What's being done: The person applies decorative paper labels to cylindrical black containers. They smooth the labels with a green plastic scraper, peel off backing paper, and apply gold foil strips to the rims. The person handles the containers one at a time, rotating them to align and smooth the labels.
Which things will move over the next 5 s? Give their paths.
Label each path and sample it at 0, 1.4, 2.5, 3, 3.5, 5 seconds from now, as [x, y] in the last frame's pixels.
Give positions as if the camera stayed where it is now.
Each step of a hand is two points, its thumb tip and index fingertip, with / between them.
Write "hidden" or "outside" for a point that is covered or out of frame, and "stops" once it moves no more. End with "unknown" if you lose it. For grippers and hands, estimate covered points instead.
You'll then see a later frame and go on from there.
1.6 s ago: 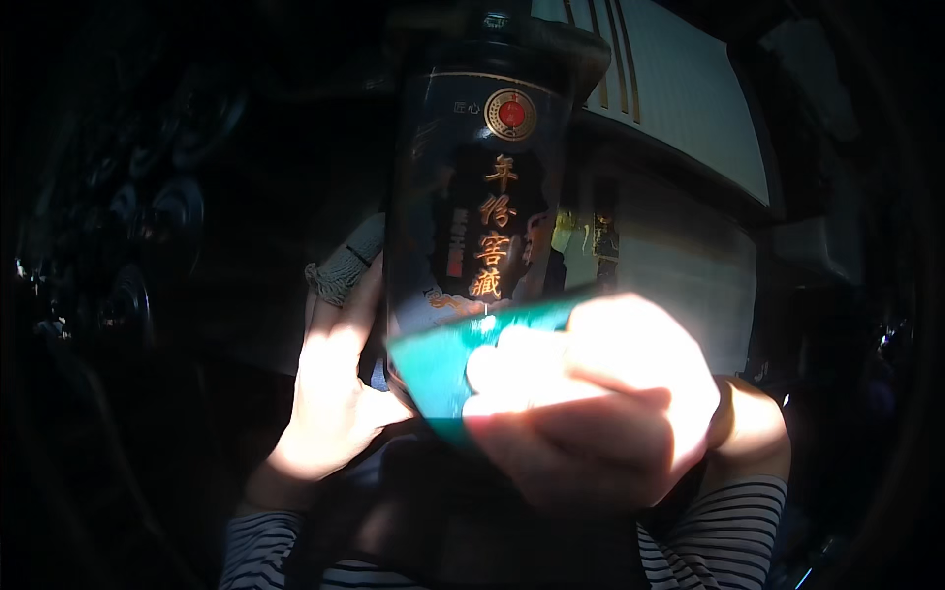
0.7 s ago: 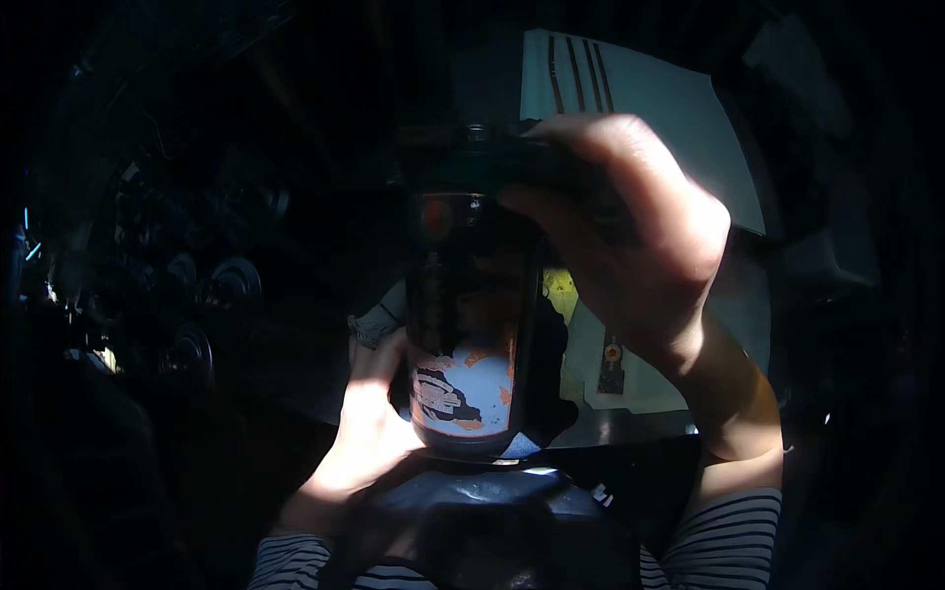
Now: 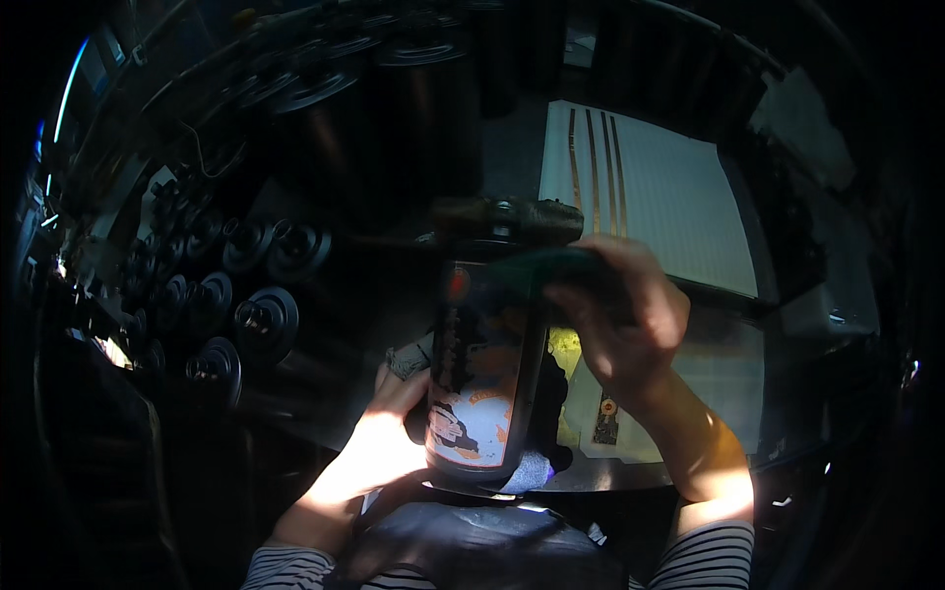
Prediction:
black bottle with decorative label: [484, 361] [506, 368] [532, 370] stops
green plastic scraper: [543, 277] [527, 206] hidden hidden hidden [652, 359]
gold foil strip: [620, 177] [620, 177] [620, 177] [605, 355] [649, 465] [610, 348]
left hand: [460, 443]/[440, 369] [460, 482]/[430, 390] [481, 482]/[468, 400] [607, 481]/[617, 453] [637, 512]/[631, 487] [539, 282]/[528, 255]
right hand: [547, 352]/[525, 325] [522, 273]/[501, 223] [656, 312]/[662, 295] [646, 473]/[652, 423] [685, 498]/[695, 487] [598, 310]/[618, 307]

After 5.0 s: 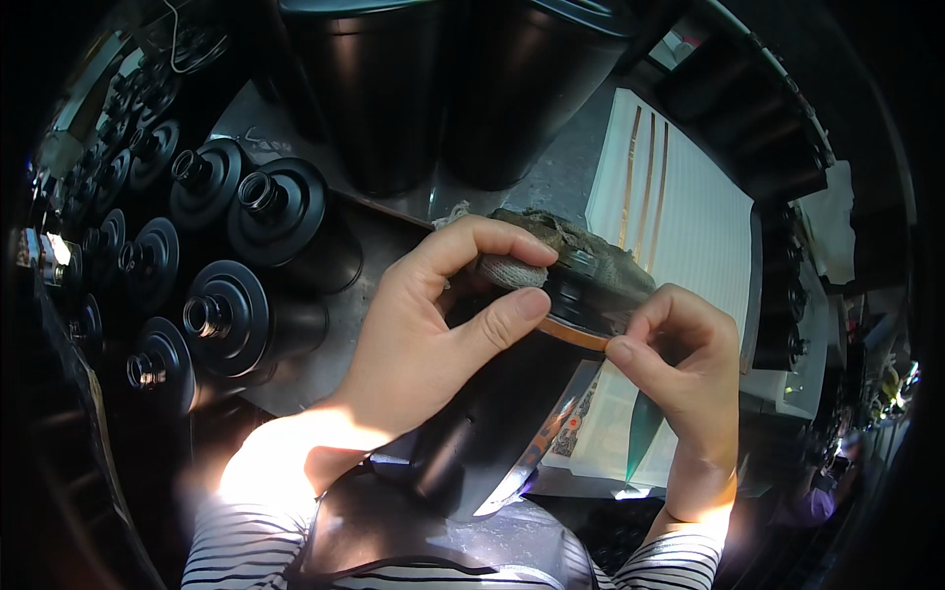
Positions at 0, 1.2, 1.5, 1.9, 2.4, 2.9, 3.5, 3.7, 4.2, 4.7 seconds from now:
black bottle with decorative label: [509, 398] [526, 406] [530, 407] [525, 397] [525, 396] [520, 402] stops
green plastic scraper: [645, 425] [681, 426] [678, 442] [679, 427] [678, 433] [668, 432] [667, 432] [665, 435] [672, 426] [651, 437]
gold foil strip: [573, 335] [635, 329] [576, 316] [576, 302] [601, 321] [551, 295] [559, 299] [555, 299] [559, 283] [589, 320]
left hand: [553, 309]/[543, 256] [561, 433]/[607, 332] [548, 443]/[538, 294] [559, 441]/[629, 354] [543, 430]/[610, 347] [551, 448]/[499, 281] [563, 462]/[519, 288] [545, 441]/[503, 277] [562, 424]/[633, 355] [519, 426]/[591, 345]
right hand: [604, 347]/[625, 347] [674, 342]/[664, 353] [664, 359]/[667, 363] [671, 348]/[664, 352] [665, 352]/[664, 352] [651, 351]/[655, 354] [653, 352]/[652, 351] [651, 353]/[653, 355] [672, 338]/[646, 349] [644, 350]/[634, 353]

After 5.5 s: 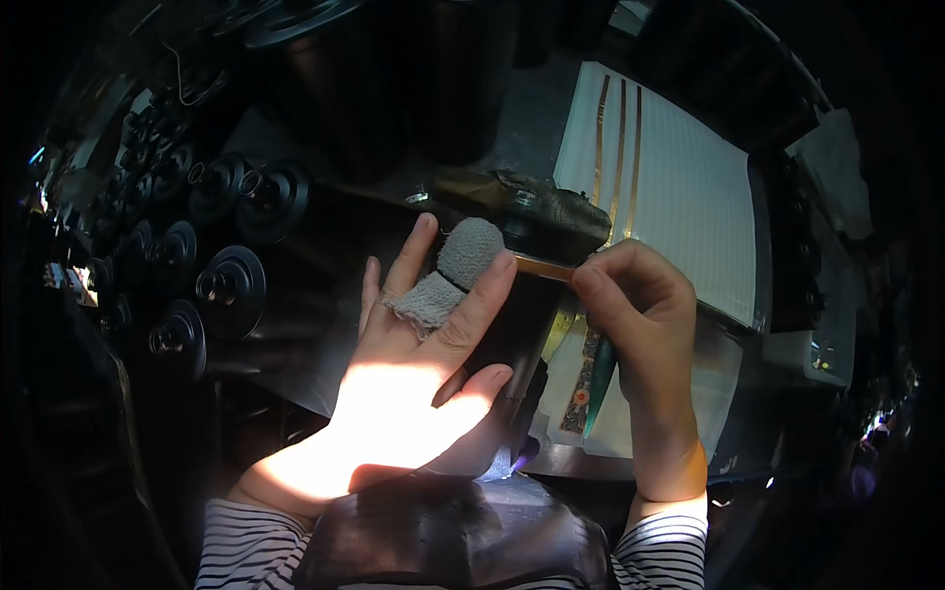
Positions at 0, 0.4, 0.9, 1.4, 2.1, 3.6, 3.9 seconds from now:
black bottle with decorative label: [495, 347] [485, 344] [479, 360] [477, 355] [478, 355] [474, 352] [490, 322]
green plastic scraper: [601, 381] [614, 396] hidden hidden hidden [573, 304] [450, 359]
gold foil strip: [539, 267] [530, 253] [541, 264] [526, 261] [527, 258] [507, 248] [518, 257]
left hand: [497, 372]/[517, 261] [513, 351]/[584, 284] [470, 336]/[495, 240] [507, 252]/[503, 238] [516, 262]/[510, 237] [467, 343]/[447, 229] [452, 342]/[452, 244]
right hand: [575, 277]/[577, 279] [607, 297]/[593, 284] [554, 380]/[567, 314] [509, 375]/[540, 265] [516, 372]/[537, 264] [567, 314]/[591, 288] [490, 366]/[510, 332]

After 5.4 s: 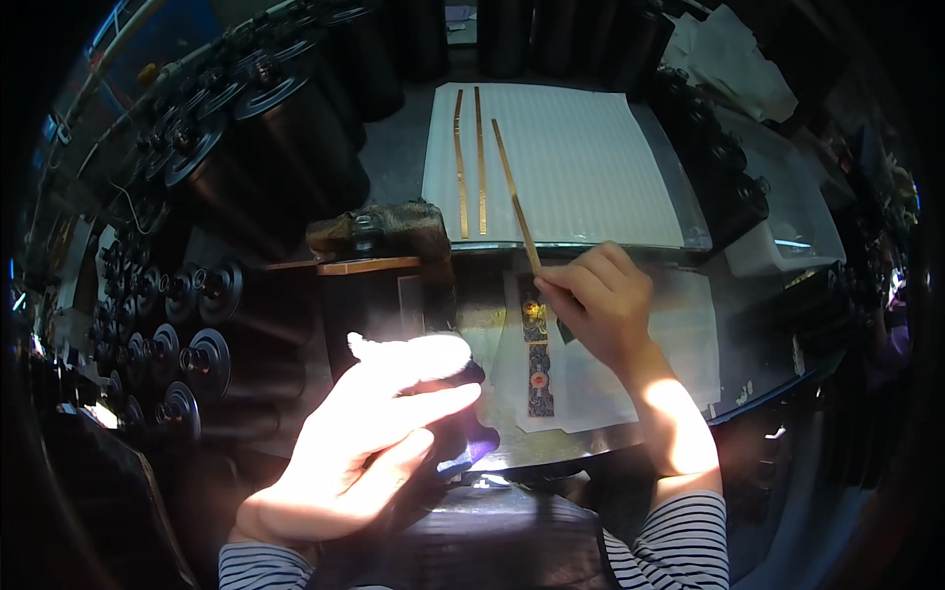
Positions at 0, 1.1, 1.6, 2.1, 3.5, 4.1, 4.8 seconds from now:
black bottle with decorative label: [381, 332] [381, 332] [381, 332] [381, 332] [407, 351] [380, 356] [373, 352]
green plastic scraper: hidden [496, 515] [489, 507] [483, 499] [498, 507] [482, 489] [464, 499]
gold foil strip: [369, 265] [369, 265] [369, 265] [369, 265] [363, 253] [351, 257] [343, 252]
gold foil strip: [515, 199] [353, 481] [336, 466] [340, 468] [364, 476] [359, 468] [337, 467]
left hand: [422, 433]/[464, 394] [375, 463]/[366, 459] [380, 462]/[364, 462] [377, 459]/[361, 453] [397, 483]/[396, 459] [448, 468]/[430, 454] [423, 475]/[420, 469]
right hand: [550, 284]/[555, 280] [461, 460]/[461, 453] [452, 456]/[461, 450] [449, 450]/[460, 446] [459, 454]/[476, 451] [453, 428]/[453, 433] [433, 444]/[432, 446]

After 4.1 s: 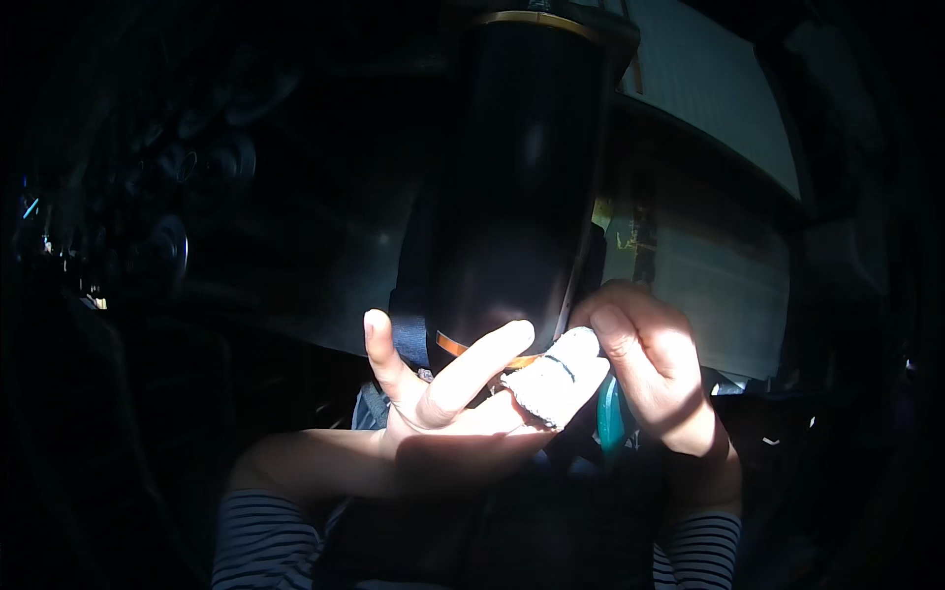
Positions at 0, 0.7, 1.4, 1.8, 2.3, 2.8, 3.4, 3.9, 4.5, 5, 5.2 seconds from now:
black bottle with decorative label: [517, 184] [501, 183] [481, 177] [461, 166] [503, 186] [500, 189] [509, 179] [509, 174] [514, 174] [505, 172] [506, 171]
green plastic scraper: [611, 416] [598, 428] [577, 442] [553, 452] [619, 422] [601, 438] [596, 436] [615, 429] [612, 432] [581, 439] [605, 436]
gold foil strip: [534, 19] [527, 10] hidden hidden hidden hidden [528, 7] [523, 10] [528, 6] outside [528, 3]
gold foil strip: [509, 361] [472, 360] [419, 356] [428, 352] [500, 353] [500, 356] [493, 346] [572, 348] [492, 355] [484, 349] [469, 349]
left hand: [559, 381]/[572, 351] [505, 388]/[539, 376] [469, 397]/[471, 378] [404, 325]/[359, 213] [536, 373]/[572, 357] [461, 380]/[458, 341] [456, 339]/[422, 247] [537, 353]/[523, 271] [524, 363]/[561, 367] [451, 375]/[419, 313] [511, 365]/[536, 356]
right hand: [591, 319]/[577, 328] [565, 337]/[555, 342] [524, 344]/[523, 345] [497, 354]/[508, 346] [586, 321]/[565, 326] [546, 356]/[559, 346] [545, 353]/[559, 352] [579, 330]/[565, 339] [584, 333]/[565, 335] [541, 352]/[546, 350] [571, 337]/[552, 339]

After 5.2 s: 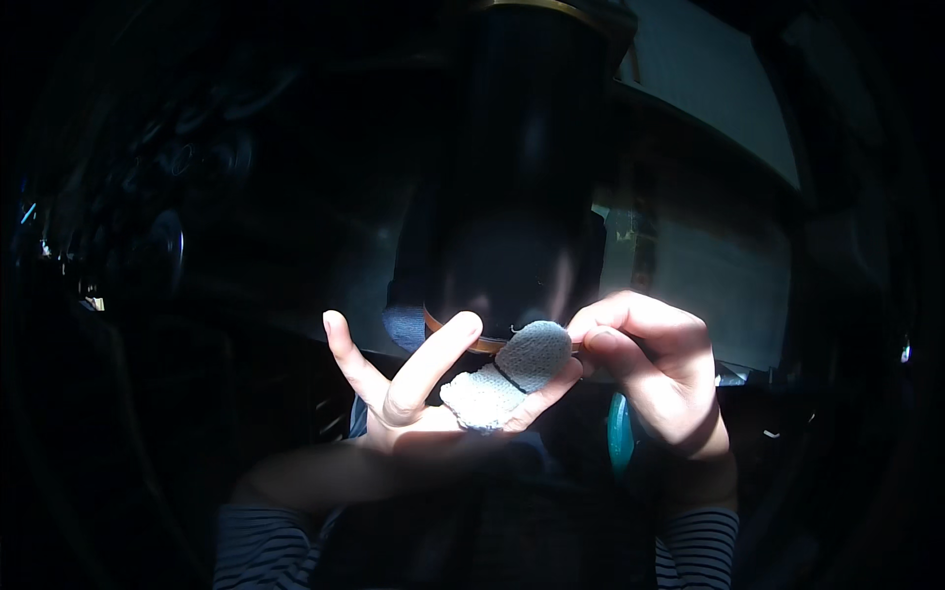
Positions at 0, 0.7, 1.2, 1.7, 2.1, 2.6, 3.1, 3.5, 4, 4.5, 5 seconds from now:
black bottle with decorative label: [520, 170] [557, 193] [532, 177] [540, 178] [533, 184] [561, 184] [548, 142] [795, 456] [696, 457] [723, 401] hidden
green plastic scraper: [622, 428] [642, 466] [633, 439] [581, 387] [608, 362] [714, 414] [692, 461] [687, 471] [684, 476] [770, 437] [866, 361]
gold foil strip: [543, 4] [552, 8] [559, 11] [578, 2] outside outside outside hidden hidden hidden hidden
gold foil strip: [487, 345] [506, 370] [497, 348] [500, 351] [502, 353] [535, 349] [511, 328] hidden hidden hidden hidden
left hand: [526, 361]/[557, 351] [543, 393]/[574, 371] [528, 353]/[489, 169] [521, 325]/[566, 182] [497, 321]/[453, 176] [556, 395]/[588, 365] [536, 365]/[581, 353] [561, 179]/[607, 141] [665, 16]/[675, 24] [600, 10]/[604, 20] [616, 126]/[642, 125]
right hand: [588, 332]/[569, 335] [607, 379]/[610, 374] [601, 358]/[600, 357] [582, 375]/[631, 322] [616, 339]/[637, 311] [725, 435]/[741, 379] [667, 35]/[663, 57] [810, 454]/[795, 415] [710, 459]/[702, 465] [725, 403]/[721, 407] [889, 333]/[892, 330]

